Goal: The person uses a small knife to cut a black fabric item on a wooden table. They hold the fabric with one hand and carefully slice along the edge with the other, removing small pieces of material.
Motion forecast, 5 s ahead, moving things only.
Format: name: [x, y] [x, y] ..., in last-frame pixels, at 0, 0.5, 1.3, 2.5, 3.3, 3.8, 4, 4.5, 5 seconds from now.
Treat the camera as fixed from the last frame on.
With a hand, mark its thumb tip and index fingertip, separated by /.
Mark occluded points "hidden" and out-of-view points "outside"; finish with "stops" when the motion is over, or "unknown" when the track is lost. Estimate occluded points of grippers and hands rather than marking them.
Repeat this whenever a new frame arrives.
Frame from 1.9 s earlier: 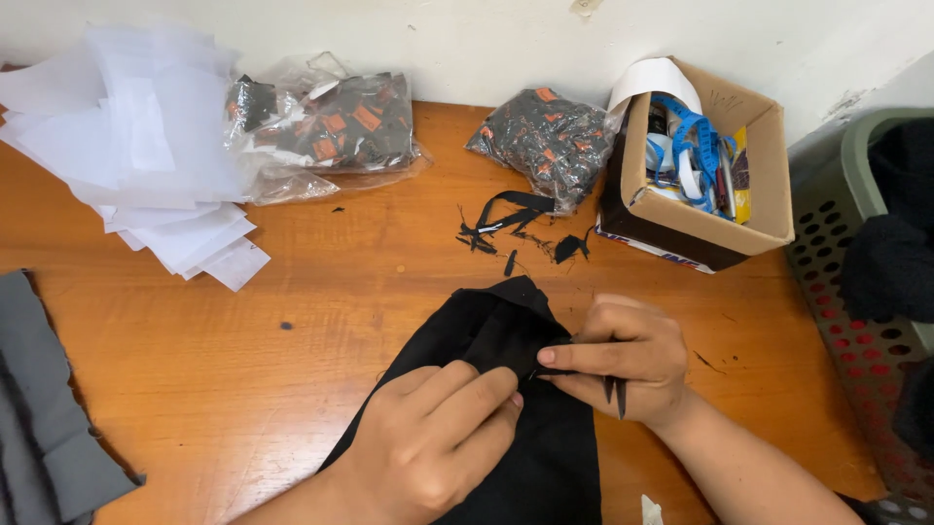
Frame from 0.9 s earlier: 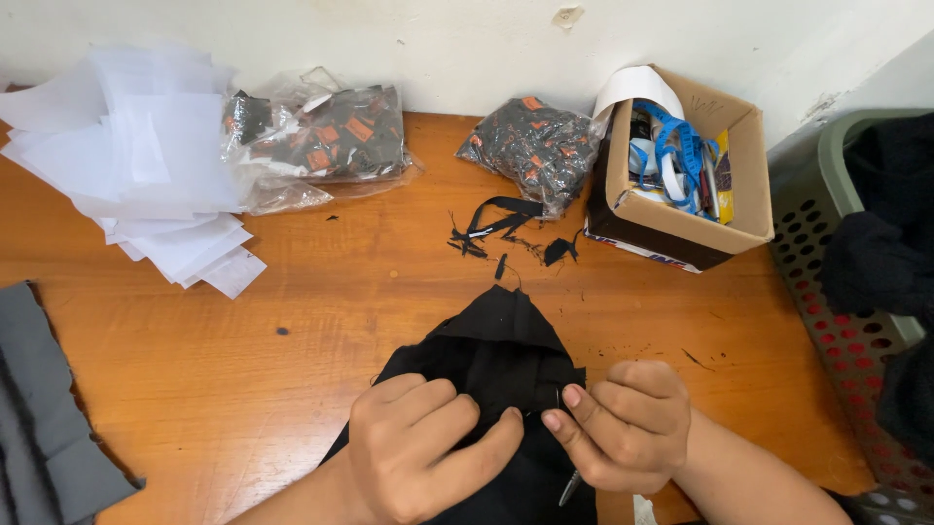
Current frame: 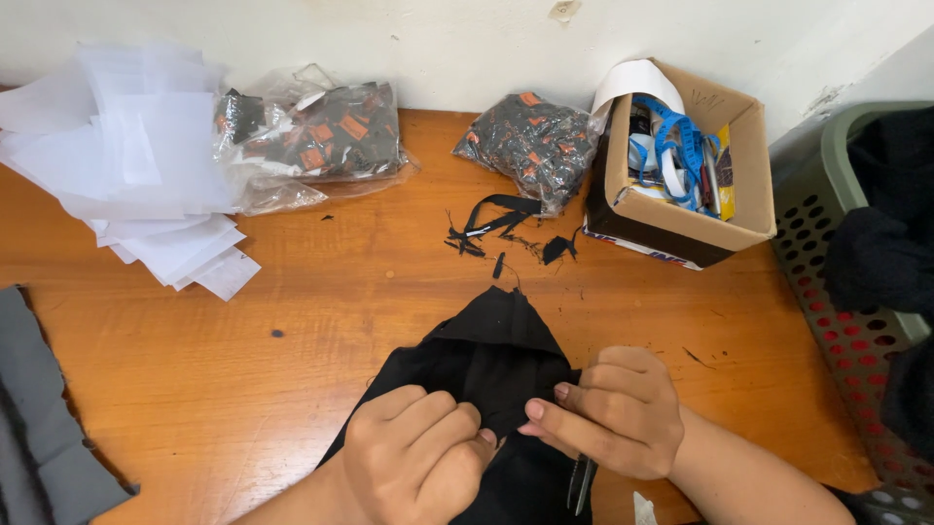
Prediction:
black fabric garment: [493, 430] [490, 427] [483, 424] stops
metal thread snips: [585, 467] [581, 461] [612, 383] [616, 349] [748, 260] [642, 376] [632, 370] [633, 334] [585, 359]
left hand: [487, 416]/[459, 462] [513, 427]/[451, 457] [474, 413]/[450, 469] [488, 414]/[457, 470] [516, 393]/[526, 404] [528, 392]/[511, 417] [532, 391]/[495, 439] [532, 396]/[492, 443] [531, 398]/[506, 423]
right hand: [521, 418]/[534, 405] [532, 425]/[555, 414] [622, 430]/[563, 352] [571, 381]/[546, 376] [746, 220]/[736, 251] [578, 398]/[575, 390] [569, 362]/[585, 375] [590, 355]/[563, 350] [556, 357]/[559, 374]

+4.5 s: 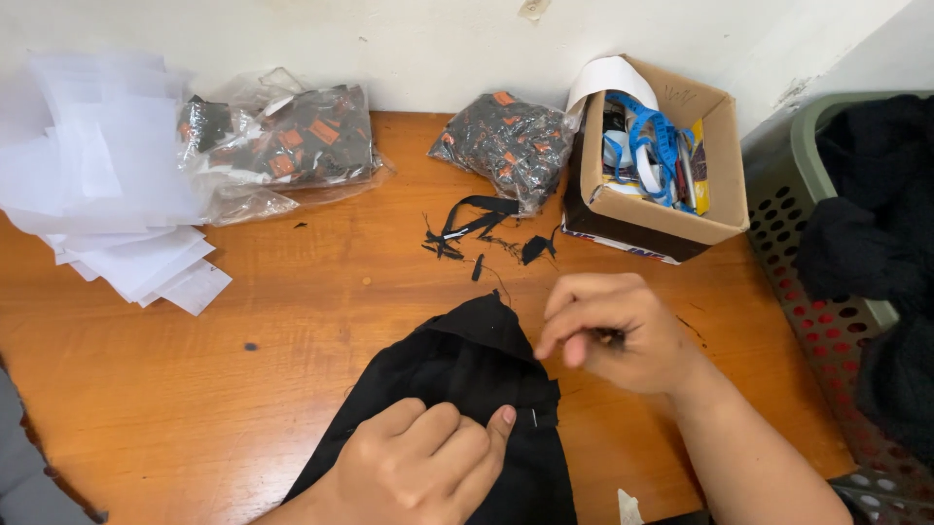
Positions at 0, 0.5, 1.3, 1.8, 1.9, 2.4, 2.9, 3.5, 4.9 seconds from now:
black fabric garment: [461, 426] [462, 428] [464, 425] [464, 428] [464, 429] [461, 439] [459, 450] [460, 451] [486, 445]
metal thread snips: [607, 337] [562, 362] [610, 339] [606, 359] [604, 358] [558, 396] [544, 382] [535, 394] [570, 339]
left hand: [508, 404]/[469, 454] [507, 406]/[483, 433] [510, 401]/[486, 433] [506, 404]/[492, 426] [506, 406]/[493, 424] [514, 426]/[509, 430] [504, 420]/[506, 431] [502, 416]/[504, 423] [459, 381]/[436, 382]
right hand: [564, 360]/[539, 355] [534, 361]/[536, 379] [570, 340]/[569, 355] [554, 384]/[553, 387] [555, 364]/[555, 383] [505, 378]/[511, 397] [531, 353]/[545, 374] [504, 384]/[555, 387] [506, 364]/[534, 349]

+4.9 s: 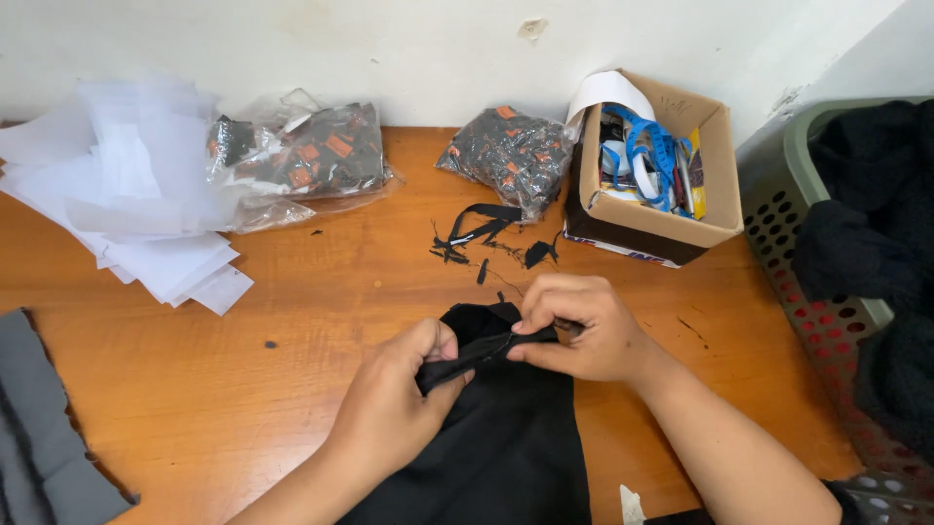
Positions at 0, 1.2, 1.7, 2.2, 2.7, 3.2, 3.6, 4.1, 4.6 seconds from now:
black fabric garment: [489, 430] [478, 438] [478, 437] [470, 443] stops
metal thread snips: [566, 330] [537, 364] [538, 369] [519, 351] [523, 350] [516, 359] [515, 361] [512, 366] [507, 367]
left hand: [464, 372]/[442, 372] [473, 375]/[480, 366] [491, 381]/[491, 366] [491, 387]/[495, 377] [495, 392]/[502, 385] [494, 392]/[501, 382] [493, 394]/[500, 383] [496, 394]/[499, 390] [494, 392]/[492, 399]
right hand: [507, 354]/[533, 340] [489, 370]/[488, 356] [483, 374]/[480, 362] [502, 324]/[515, 343] [499, 326]/[525, 354] [491, 334]/[513, 363] [490, 332]/[510, 364] [488, 338]/[515, 369] [486, 337]/[527, 373]

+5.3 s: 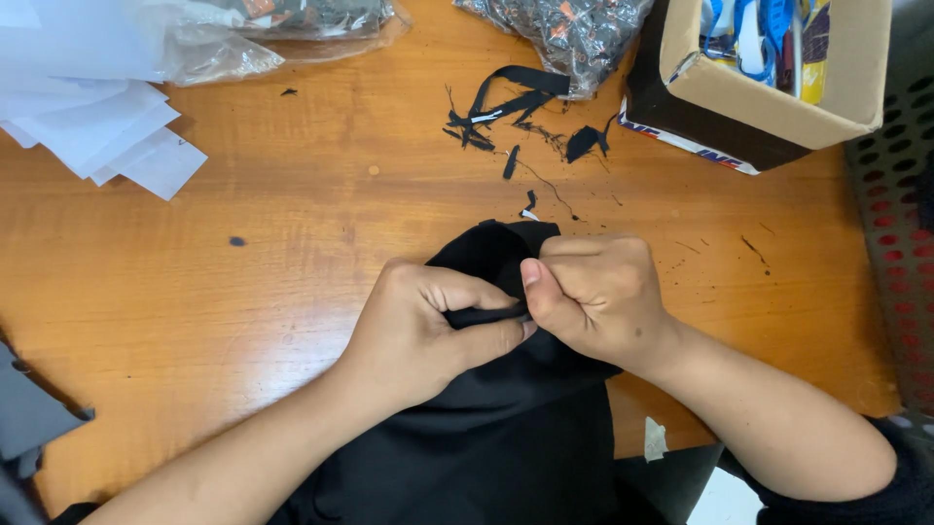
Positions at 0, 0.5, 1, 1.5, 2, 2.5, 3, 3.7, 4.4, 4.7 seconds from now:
metal thread snips: hidden hidden hidden [613, 204] [592, 240] [555, 290] [545, 297] [529, 300] [538, 288] [534, 288]
left hand: [531, 327]/[532, 330] [530, 327]/[526, 334] [531, 325]/[515, 352] [518, 311]/[528, 291] [527, 304]/[531, 282] [526, 314]/[526, 302] [526, 314]/[528, 306] [521, 316]/[523, 305] [516, 317]/[525, 301] [522, 305]/[530, 296]
right hand: [529, 264]/[555, 313] [520, 263]/[543, 310] [524, 269]/[537, 318] [654, 178]/[572, 187] [631, 212]/[550, 237] [556, 226]/[591, 305] [550, 224]/[590, 305] [534, 236]/[575, 309] [551, 223]/[579, 301] [552, 226]/[575, 304]

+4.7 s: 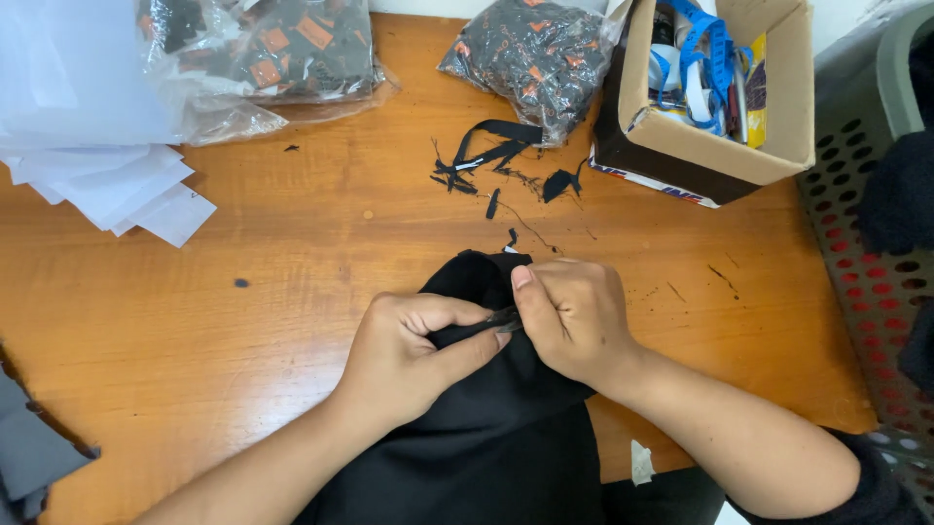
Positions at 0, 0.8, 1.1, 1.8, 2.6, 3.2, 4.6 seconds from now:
metal thread snips: [514, 316] [506, 321] [511, 330] [523, 313] [532, 301] [563, 310] [562, 358]
left hand: [502, 332]/[509, 324] [509, 337]/[513, 332] [512, 345]/[513, 341] [503, 339]/[506, 328] [497, 334]/[503, 321] [461, 311]/[488, 307] [475, 323]/[482, 317]
right hand: [527, 261]/[552, 330] [516, 263]/[538, 334] [526, 267]/[538, 340] [523, 253]/[569, 322] [541, 244]/[563, 308] [493, 308]/[487, 300] [492, 322]/[497, 341]

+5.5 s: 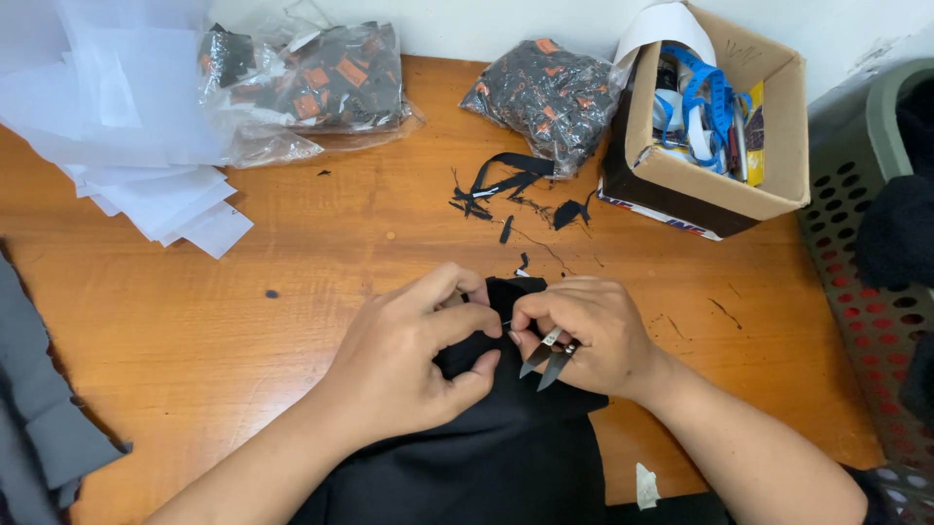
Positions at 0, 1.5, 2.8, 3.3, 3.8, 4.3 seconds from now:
black fabric garment: [482, 420] [475, 426] [477, 440] [448, 479] [458, 482] [482, 458]
metal thread snips: [556, 347] [557, 343] [564, 362] [556, 387] [566, 374] [556, 323]
left hand: [492, 354]/[494, 333] [462, 371]/[481, 369] [433, 420]/[419, 393] [397, 439]/[418, 415] [490, 392]/[503, 352] [513, 378]/[509, 365]
right hand: [511, 330]/[522, 335] [518, 330]/[529, 337] [533, 337]/[539, 354] [519, 351]/[531, 373] [519, 344]/[530, 360] [580, 303]/[553, 324]

